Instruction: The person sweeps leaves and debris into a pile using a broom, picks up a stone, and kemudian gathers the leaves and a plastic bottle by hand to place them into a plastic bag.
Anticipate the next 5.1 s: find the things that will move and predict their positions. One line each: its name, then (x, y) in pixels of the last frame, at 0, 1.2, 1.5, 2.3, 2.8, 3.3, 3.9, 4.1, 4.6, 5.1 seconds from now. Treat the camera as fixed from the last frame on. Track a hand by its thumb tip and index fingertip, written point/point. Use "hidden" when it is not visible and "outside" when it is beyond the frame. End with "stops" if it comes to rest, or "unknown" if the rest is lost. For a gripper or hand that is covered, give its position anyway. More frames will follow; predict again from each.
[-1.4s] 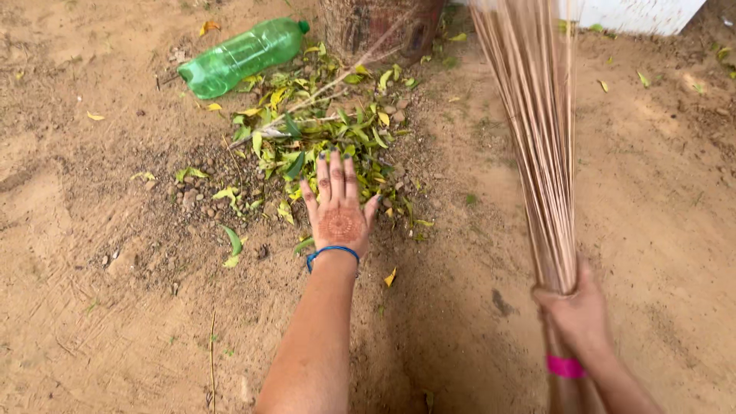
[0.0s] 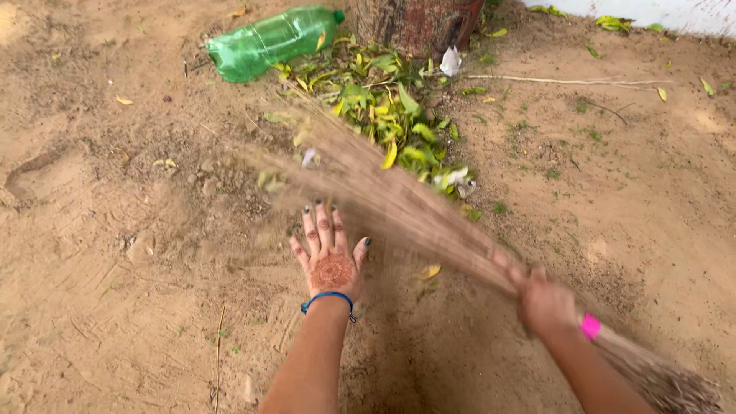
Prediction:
stick broom with pink band: (471, 247) (438, 296) (517, 276) (458, 240) (508, 256) (497, 275) (428, 281) (420, 307) (408, 296) (418, 273)
pile of green and yellow leaves: (379, 115) (382, 111) (388, 99) (400, 110) (405, 99) (404, 105) (395, 111) (381, 109) (399, 110) (409, 110)
left hand: (364, 239)/(331, 207) (368, 238)/(340, 196) (366, 242)/(340, 201) (366, 242)/(341, 204) (368, 243)/(344, 205) (377, 244)/(355, 203) (390, 233)/(370, 186) (389, 246)/(371, 198) (382, 240)/(361, 195) (373, 237)/(347, 197)
right hand: (536, 290)/(509, 270) (505, 328)/(469, 295) (585, 353)/(575, 318) (515, 317)/(511, 282) (543, 322)/(545, 289) (534, 333)/(536, 300) (491, 340)/(482, 307) (495, 333)/(465, 302) (474, 327)/(442, 282) (476, 297)/(450, 257)

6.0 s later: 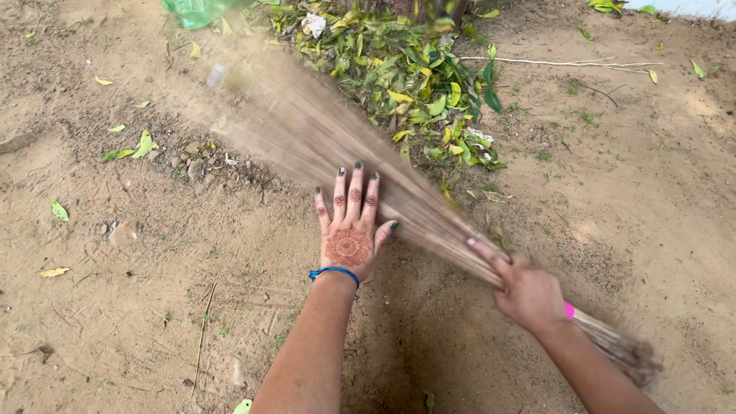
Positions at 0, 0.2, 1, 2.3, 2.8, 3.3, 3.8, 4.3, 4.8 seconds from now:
stick broom with pink band: (425, 224) (429, 246) (502, 169) (389, 217) (389, 217) (389, 217) (389, 217) hidden hidden
pile of green and yellow leaves: (408, 80) (402, 78) (379, 71) (372, 56) (372, 56) (372, 56) (372, 56) hidden hidden
left hand: (392, 222)/(372, 174) (393, 223)/(373, 179) (412, 217)/(388, 176) (374, 76)/(346, 15) unknown
right hand: (507, 284)/(482, 240) (508, 287)/(471, 251) (517, 266)/(541, 204) (444, 58)/outside unknown

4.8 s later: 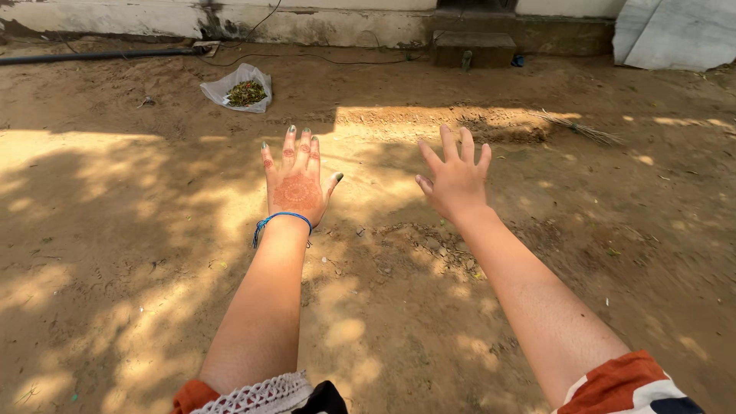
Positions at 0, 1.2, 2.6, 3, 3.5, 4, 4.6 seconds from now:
left hand: (338, 176)/(314, 138) outside (243, 30)/(234, 28) (253, 72)/(244, 72) (254, 106)/(241, 107) (256, 114)/(256, 120) (224, 87)/(218, 85)
right hand: (420, 182)/(424, 146) outside (252, 20)/(245, 13) (254, 60)/(248, 53) (260, 86)/(260, 81) (271, 77)/(270, 77) (258, 63)/(257, 62)

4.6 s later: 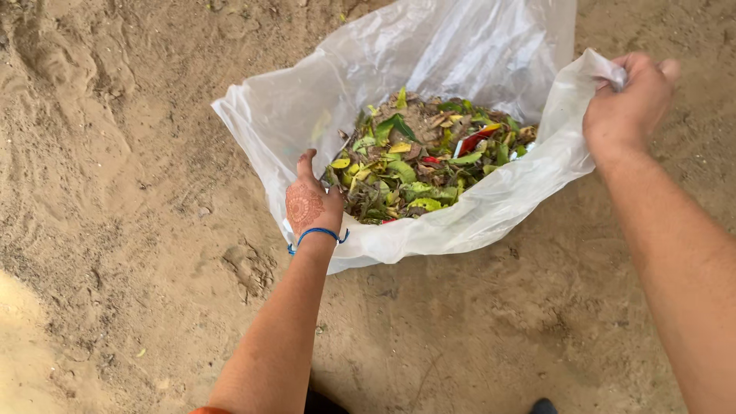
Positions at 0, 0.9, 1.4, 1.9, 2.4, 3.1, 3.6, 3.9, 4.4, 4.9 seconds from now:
translucent plastic bag of leaves: (414, 149) (403, 135) (402, 138) (417, 171) (425, 185) (673, 189) hidden hidden hidden hidden
left hand: (333, 189)/(313, 153) (313, 129)/(271, 78) (309, 110)/(288, 116) (322, 191)/(314, 184) (337, 224)/(323, 225) (487, 235)/(444, 211) unknown
right hand: (603, 90)/(607, 78) (481, 53)/outside (440, 78)/(414, 14) (500, 100)/(500, 79) (489, 191)/(505, 153) outside unknown

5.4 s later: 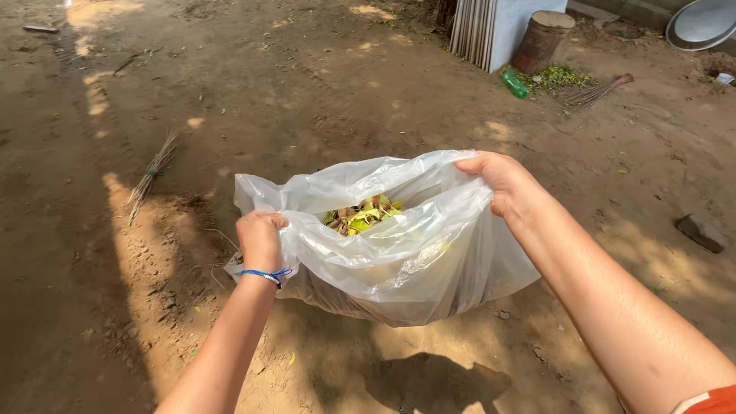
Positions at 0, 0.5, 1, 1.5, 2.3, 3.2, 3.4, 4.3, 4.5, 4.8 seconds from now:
green plastic bottle: (514, 84) (514, 84) (514, 84) (514, 84) (514, 84) (514, 84) (514, 84) (514, 84) (518, 78) (511, 53)
translucent plastic bag of leaves: (385, 239) (492, 135) (545, 93) (564, 56) (546, 47) (482, 80) (476, 90) (468, 100) stops
left hand: (281, 221)/(281, 215) (447, 71)/(446, 72) (513, 32)/(510, 32) (545, 7)/(544, 7) (536, 10)/(533, 10) (483, 60)/(480, 60) (477, 73)/(473, 73) (490, 70)/(486, 62) (493, 77)/(487, 72) (486, 74)/(486, 72)
right hand: (459, 161)/(450, 158) (582, 73)/(575, 77) (623, 31)/(617, 35) (632, 2)/(625, 7) outside (508, 36)/(506, 37) (501, 50)/(499, 51) (507, 89)/(516, 87) (512, 82)/(519, 81) (511, 63)/(517, 49)

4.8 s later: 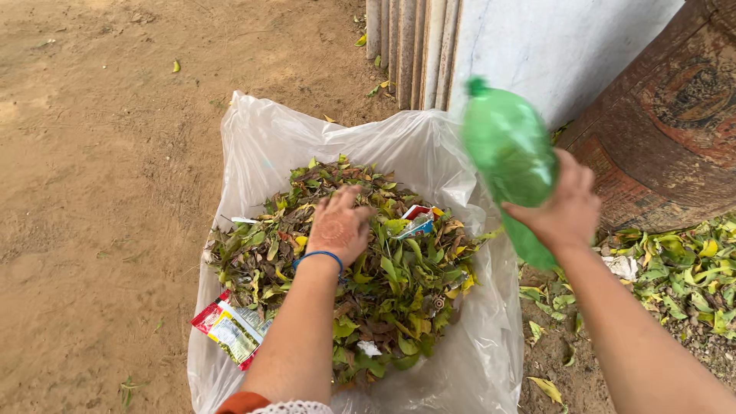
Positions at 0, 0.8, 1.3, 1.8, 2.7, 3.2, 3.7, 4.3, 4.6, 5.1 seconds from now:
green plastic bottle: (514, 170) (344, 170) stops
pile of green and yellow leaves: (667, 274) (667, 274) (667, 274) (667, 274) (676, 270) (647, 273) (651, 308) (622, 298) (594, 275) (613, 230)
left hand: (369, 227)/(378, 214) (365, 201)/(351, 167) (465, 225)/(462, 183) (574, 242)/(569, 204) (549, 244)/(512, 229) (552, 239)/(526, 235) (591, 261)/(545, 250) (580, 267)/(530, 260) (587, 273)/(549, 268) (591, 229)/(564, 231)
right hand: (504, 211)/(557, 155) (403, 208)/(407, 167) (532, 210)/(536, 163) (729, 285)/outside outside (711, 261)/(701, 268) outside (700, 286)/(686, 299) (622, 276)/(634, 287) (625, 263)/(633, 237)

